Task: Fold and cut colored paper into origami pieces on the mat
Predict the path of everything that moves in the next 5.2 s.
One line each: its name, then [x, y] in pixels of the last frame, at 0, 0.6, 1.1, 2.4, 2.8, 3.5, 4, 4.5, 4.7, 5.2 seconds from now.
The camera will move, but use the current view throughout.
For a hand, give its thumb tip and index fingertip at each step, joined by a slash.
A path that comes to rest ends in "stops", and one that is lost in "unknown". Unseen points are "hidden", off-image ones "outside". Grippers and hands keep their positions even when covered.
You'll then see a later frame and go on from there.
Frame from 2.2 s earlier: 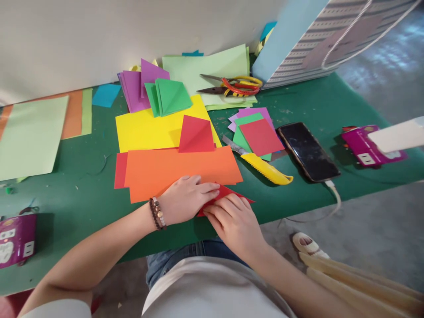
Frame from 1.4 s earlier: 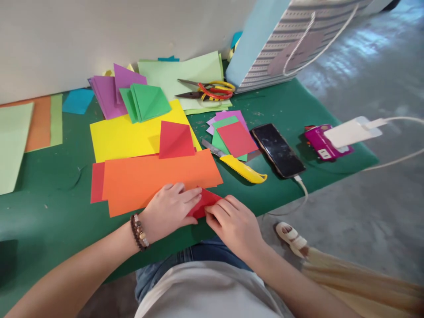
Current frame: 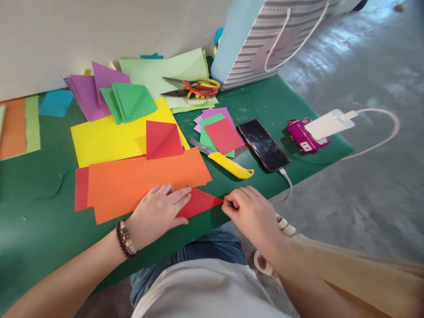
red square origami paper: [195, 204] [196, 204] [190, 205] [196, 203] [195, 206] [196, 205] [201, 221] [194, 205] [192, 196] [196, 200]
left hand: [186, 221]/[190, 197] [187, 219]/[190, 199] [177, 207]/[191, 198] [179, 211]/[191, 199] [183, 224]/[193, 200] [187, 243]/[193, 200] [184, 204]/[184, 182] [183, 182]/[190, 183] [183, 181]/[189, 181] [193, 191]/[195, 185]
right hand: [233, 198]/[234, 207] [227, 198]/[226, 208] [195, 212]/[194, 221] [179, 223]/[180, 232] [198, 214]/[196, 221] [205, 213]/[206, 196] [223, 203]/[219, 209] [222, 188]/[210, 192] [212, 187]/[202, 178] [206, 188]/[195, 174]

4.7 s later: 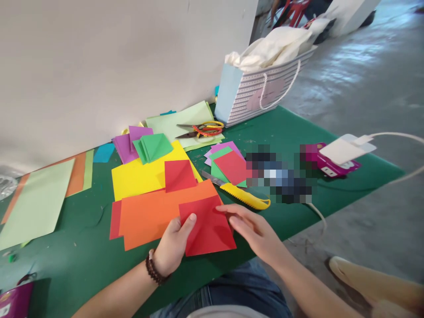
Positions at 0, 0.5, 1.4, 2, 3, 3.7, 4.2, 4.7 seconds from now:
red square origami paper: [207, 227] [211, 231] [213, 236] [212, 222] stops
left hand: [197, 213]/[204, 213] [206, 222]/[210, 216] [228, 280]/[214, 244] [202, 232]/[208, 223] [205, 245]/[212, 234] [207, 253]/[211, 235] [207, 249]/[211, 235] [204, 245]/[211, 233]
right hand: [227, 219]/[216, 209] [220, 219]/[210, 205] [234, 238]/[226, 235] [224, 220]/[217, 209] [222, 219]/[214, 213] [221, 219]/[215, 215] [221, 219]/[214, 215] [221, 220]/[218, 215]

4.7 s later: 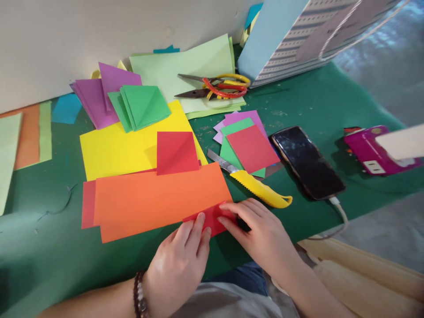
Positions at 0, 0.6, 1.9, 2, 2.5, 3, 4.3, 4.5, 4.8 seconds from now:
left hand: [199, 247]/[208, 229] [192, 237]/[206, 226] [196, 236]/[203, 231] [195, 236]/[205, 232] [202, 239]/[203, 233] stops
right hand: [224, 217]/[221, 209] [227, 220]/[225, 216] [194, 251]/[195, 257] [203, 250]/[202, 256] [218, 236]/[218, 248] [227, 231]/[225, 242] [233, 222]/[235, 230] [225, 229]/[228, 239] [233, 224]/[235, 235]

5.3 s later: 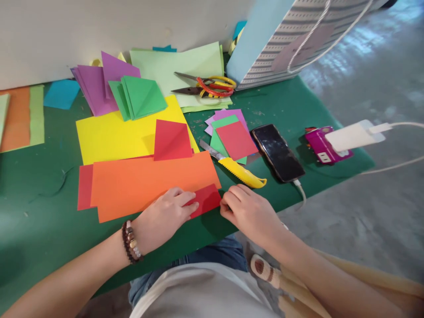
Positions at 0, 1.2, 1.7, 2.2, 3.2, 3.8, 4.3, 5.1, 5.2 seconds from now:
red square origami paper: [201, 201] [202, 201] [202, 202] [200, 204] [207, 222] [209, 220] [209, 205] stops
left hand: [190, 214]/[196, 208] [185, 209]/[198, 207] [183, 209]/[197, 208] [199, 218]/[199, 202] [209, 239]/[207, 239] [201, 239]/[200, 229] [197, 221]/[207, 212] [198, 227]/[206, 215] [198, 226]/[206, 214]
right hand: [229, 199]/[229, 209] [200, 215]/[199, 223] [215, 208]/[213, 217] [220, 210]/[220, 202] [229, 240]/[212, 237] [234, 236]/[224, 225] [218, 203]/[218, 194] stops

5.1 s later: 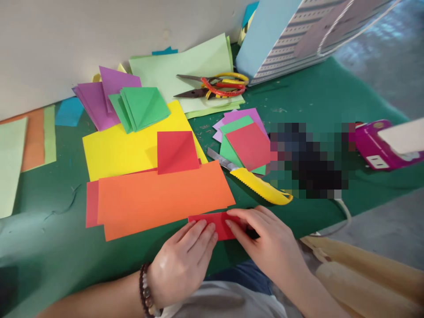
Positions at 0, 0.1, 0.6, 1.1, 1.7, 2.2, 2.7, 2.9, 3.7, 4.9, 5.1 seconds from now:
left hand: [207, 254]/[217, 237] [207, 253]/[217, 237] [207, 253]/[216, 237] [207, 250]/[217, 236] [203, 239]/[215, 230] [195, 233]/[215, 231] [201, 239]/[214, 232] [206, 243]/[213, 233] [208, 242]/[214, 233] [200, 239]/[212, 230] [199, 239]/[212, 230]
right hand: [233, 221]/[229, 216] [233, 221]/[229, 216] [232, 221]/[228, 216] [231, 220]/[229, 215] [230, 232]/[227, 231] [216, 241]/[217, 248] [202, 252]/[202, 258] [218, 242]/[218, 252] [221, 234]/[219, 246] [239, 235]/[237, 248] [211, 237]/[210, 248]

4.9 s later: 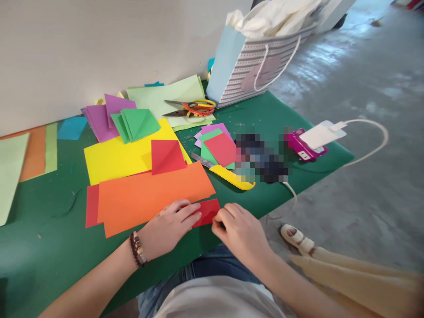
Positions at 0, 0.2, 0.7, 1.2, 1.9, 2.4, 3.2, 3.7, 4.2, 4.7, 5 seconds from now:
red square origami paper: [203, 213] [204, 210] [203, 214] [206, 220] [204, 208] [213, 206] [214, 197] [203, 193] [201, 195] [209, 207] [210, 205]
left hand: [192, 226]/[201, 217] [190, 226]/[201, 217] [187, 228]/[203, 217] [196, 228]/[204, 212] [200, 232]/[200, 229] [201, 218]/[205, 216] [197, 222]/[205, 226] [210, 239]/[208, 232] [209, 237]/[205, 228] [196, 218]/[201, 213] [201, 220]/[206, 211]
right hand: [222, 217]/[221, 227] [201, 223]/[200, 231] [227, 212]/[227, 215] [222, 222]/[220, 210] [226, 227]/[219, 223] [233, 226]/[222, 225] [237, 207]/[236, 211] [217, 180]/[223, 184] [213, 182]/[218, 186] [231, 214]/[222, 215] [231, 219]/[221, 218]

